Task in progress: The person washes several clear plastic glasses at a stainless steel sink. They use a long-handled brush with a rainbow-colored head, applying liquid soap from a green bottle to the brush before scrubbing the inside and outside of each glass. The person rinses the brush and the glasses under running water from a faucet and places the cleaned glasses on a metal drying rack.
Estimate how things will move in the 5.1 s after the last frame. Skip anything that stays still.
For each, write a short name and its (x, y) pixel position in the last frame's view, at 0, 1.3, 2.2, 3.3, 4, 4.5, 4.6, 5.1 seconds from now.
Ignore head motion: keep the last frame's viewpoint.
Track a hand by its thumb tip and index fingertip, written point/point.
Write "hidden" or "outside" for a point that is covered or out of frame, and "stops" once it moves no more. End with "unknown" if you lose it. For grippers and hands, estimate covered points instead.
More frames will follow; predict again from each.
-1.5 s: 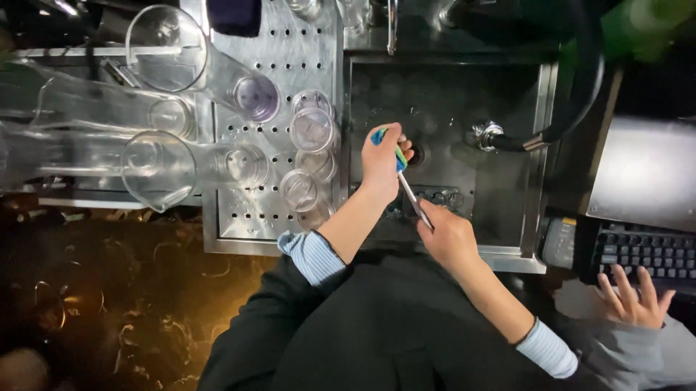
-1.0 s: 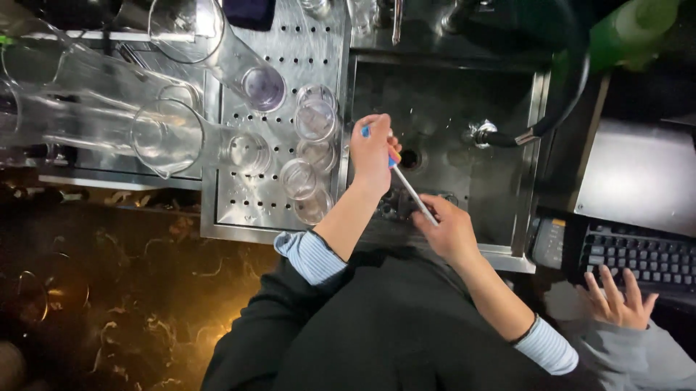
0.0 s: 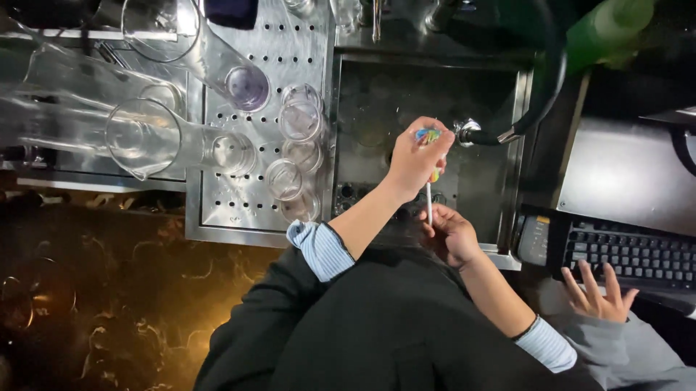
long-handled rainbow sponge brush: (430, 185) (456, 175) (440, 175) (437, 170) (445, 176) (437, 172) (433, 172) (423, 153)
tall clear plastic pitcher: (190, 147) (190, 147) (190, 147) (190, 147) (264, 147) (278, 153) (274, 156) (242, 184)
left hand: (452, 134)/(447, 132) (388, 204)/(393, 189) (416, 163)/(416, 146) (213, 126)/(132, 127) (314, 137)/(347, 114) (314, 156)/(356, 127) (308, 167)/(339, 122) (274, 186)/(203, 158)
right hand: (432, 213)/(420, 213) (447, 205)/(445, 201) (442, 208)/(437, 203) (437, 200)/(432, 193) (451, 194)/(446, 183) (447, 201)/(448, 192) (444, 201)/(444, 193) (436, 199)/(439, 182)

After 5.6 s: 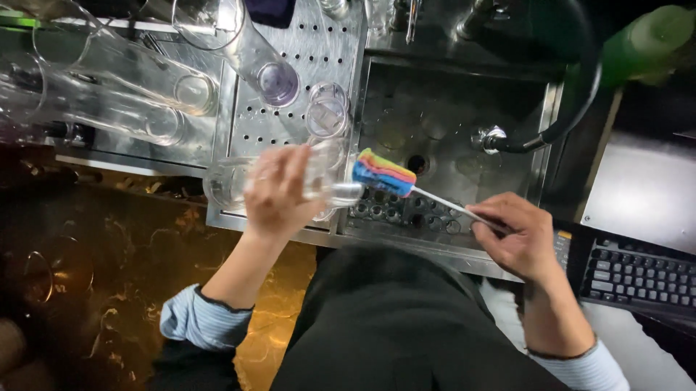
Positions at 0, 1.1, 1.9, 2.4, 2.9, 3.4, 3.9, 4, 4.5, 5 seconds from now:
long-handled rainbow sponge brush: (416, 190) (366, 152) (366, 162) (373, 158) (362, 169) (376, 158) (388, 160) (372, 179) (378, 191) (407, 185)
tall clear plastic pitcher: (283, 182) (373, 161) (378, 168) (378, 157) (373, 161) (375, 159) (366, 153) (359, 147) (326, 136) (285, 123)
left hand: (319, 170)/(312, 143) (418, 178)/(449, 170) (414, 173)/(414, 168) (295, 125)/(253, 66) (351, 155)/(357, 128) (367, 156)/(367, 129) (353, 140)/(362, 112) (341, 136)/(356, 108) (297, 127)/(308, 100) (247, 124)/(258, 88)
right hand: (474, 220)/(470, 208) (423, 200)/(426, 207) (425, 209)/(421, 223) (439, 210)/(427, 217) (416, 207)/(406, 208) (408, 204)/(403, 203) (427, 208)/(418, 216) (429, 213)/(421, 221) (432, 226)/(426, 236) (456, 224)/(453, 235)

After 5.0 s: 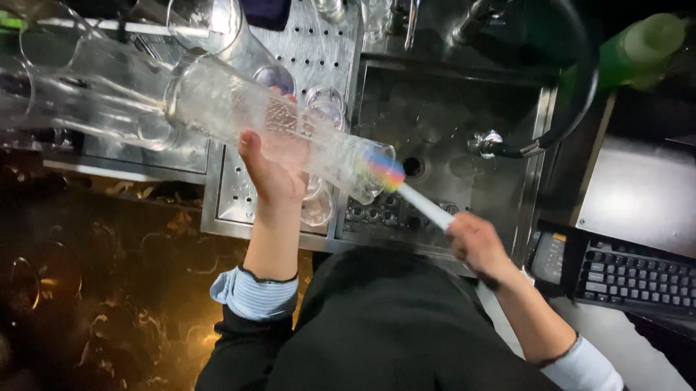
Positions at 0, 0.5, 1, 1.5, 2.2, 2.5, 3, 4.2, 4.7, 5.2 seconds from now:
long-handled rainbow sponge brush: (403, 189) (411, 196) (400, 206) (388, 198) (362, 170) (363, 174) (479, 218) (375, 158) (317, 171) (288, 164)
tall clear plastic pitcher: (281, 128) (279, 120) (272, 128) (322, 142) (369, 169) (374, 166) (307, 148) (242, 209) (216, 180) (196, 143)
left hand: (243, 131)/(253, 92) (245, 127)/(263, 82) (263, 138)/(232, 114) (318, 133)/(298, 103) (386, 161)/(357, 119) (375, 153)/(363, 118) (277, 133)/(306, 107) (207, 190)/(258, 181) (193, 162)/(240, 166) (213, 182)/(159, 124)
right hand: (452, 227)/(449, 238) (457, 236)/(449, 242) (457, 249)/(455, 265) (438, 237)/(428, 242) (401, 212)/(390, 217) (408, 213)/(397, 220) (512, 230)/(498, 231) (407, 196)/(408, 206) (350, 214)/(349, 220) (311, 220)/(308, 226)

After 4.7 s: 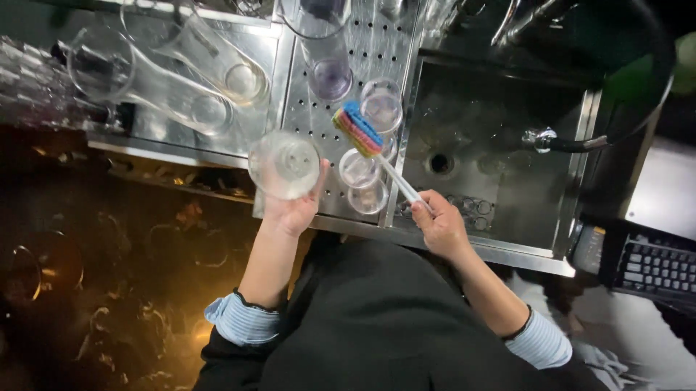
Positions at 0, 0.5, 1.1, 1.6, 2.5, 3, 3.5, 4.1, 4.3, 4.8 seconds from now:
long-handled rainbow sponge brush: (382, 160) (356, 152) (338, 172) (331, 172) (334, 167) (328, 186) (344, 174) (336, 187) (338, 176) (337, 185)
tall clear plastic pitcher: (288, 165) (286, 127) (293, 126) (289, 135) (285, 148) (286, 158) (279, 152) (280, 158) (283, 156) (292, 152)
left hand: (271, 147)/(308, 153) (303, 164)/(249, 107) (322, 164)/(273, 81) (294, 184)/(284, 97) (295, 189)/(277, 112) (304, 191)/(267, 124) (280, 190)/(245, 110) (299, 185)/(245, 136) (315, 180)/(239, 132) (313, 185)/(264, 131)
right hand: (414, 202)/(411, 208) (379, 206)/(374, 213) (341, 221)/(336, 234) (327, 216)/(325, 234) (335, 224)/(324, 235) (329, 227)/(327, 241) (350, 231)/(342, 238) (354, 228)/(353, 237) (352, 225)/(348, 238) (350, 233)/(350, 237)

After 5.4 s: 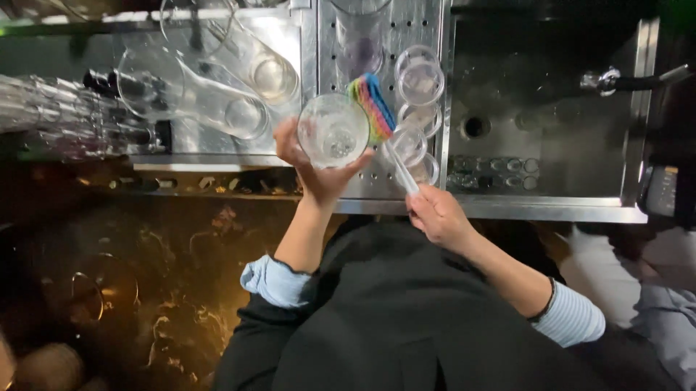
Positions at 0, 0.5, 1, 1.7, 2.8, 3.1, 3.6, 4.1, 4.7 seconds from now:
long-handled rainbow sponge brush: (388, 147) (382, 164) (386, 165) (387, 164) (418, 129) (430, 127) stops
tall clear plastic pitcher: (335, 136) (340, 153) (348, 147) (347, 158) outside outside outside outside outside
left hand: (374, 154)/(299, 123) (366, 181)/(287, 128) (366, 175)/(332, 115) (371, 161)/(330, 125) outside outside outside outside (347, 24)/outside
right hand: (415, 198)/(410, 210) (412, 203)/(411, 215) (412, 207)/(410, 218) (408, 201)/(408, 213) (438, 172)/(444, 189) (446, 170)/(454, 186) (444, 164)/(451, 181) stops

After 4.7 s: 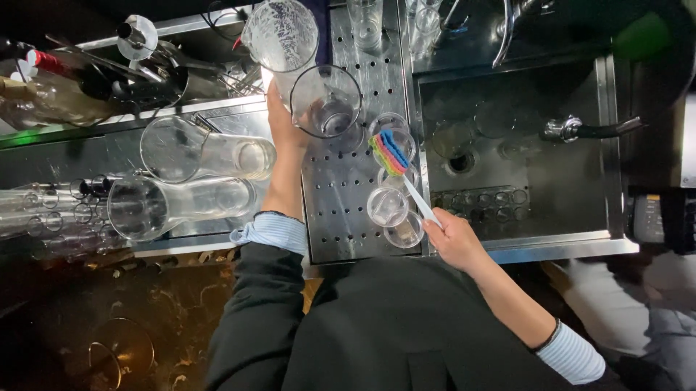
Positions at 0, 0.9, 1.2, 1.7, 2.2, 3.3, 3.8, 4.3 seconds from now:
long-handled rainbow sponge brush: (406, 179) (442, 176) (529, 160) (586, 191) (504, 217) (355, 212) (358, 204) (414, 210)
tall clear plastic pitcher: (288, 60) (302, 88) stops
tall clear pitcher with purple-tinted base: (334, 115) (324, 182) (365, 180) (399, 132) (377, 183) (365, 208) (368, 204) (358, 194)
left hand: (314, 100)/(279, 73) (351, 206)/(302, 153) (413, 179)/(438, 152) (439, 151)/(453, 139) (420, 181)/(467, 186) (410, 214)/(410, 202) (409, 206)/(420, 195) (399, 194)/(401, 177)
right hand: (424, 221)/(432, 234) (499, 222)/(488, 210) (568, 231)/(560, 220) (610, 264)/(599, 250) (565, 265)/(551, 251) (409, 224)/(410, 230) (418, 224)/(417, 226) (483, 215)/(483, 230)

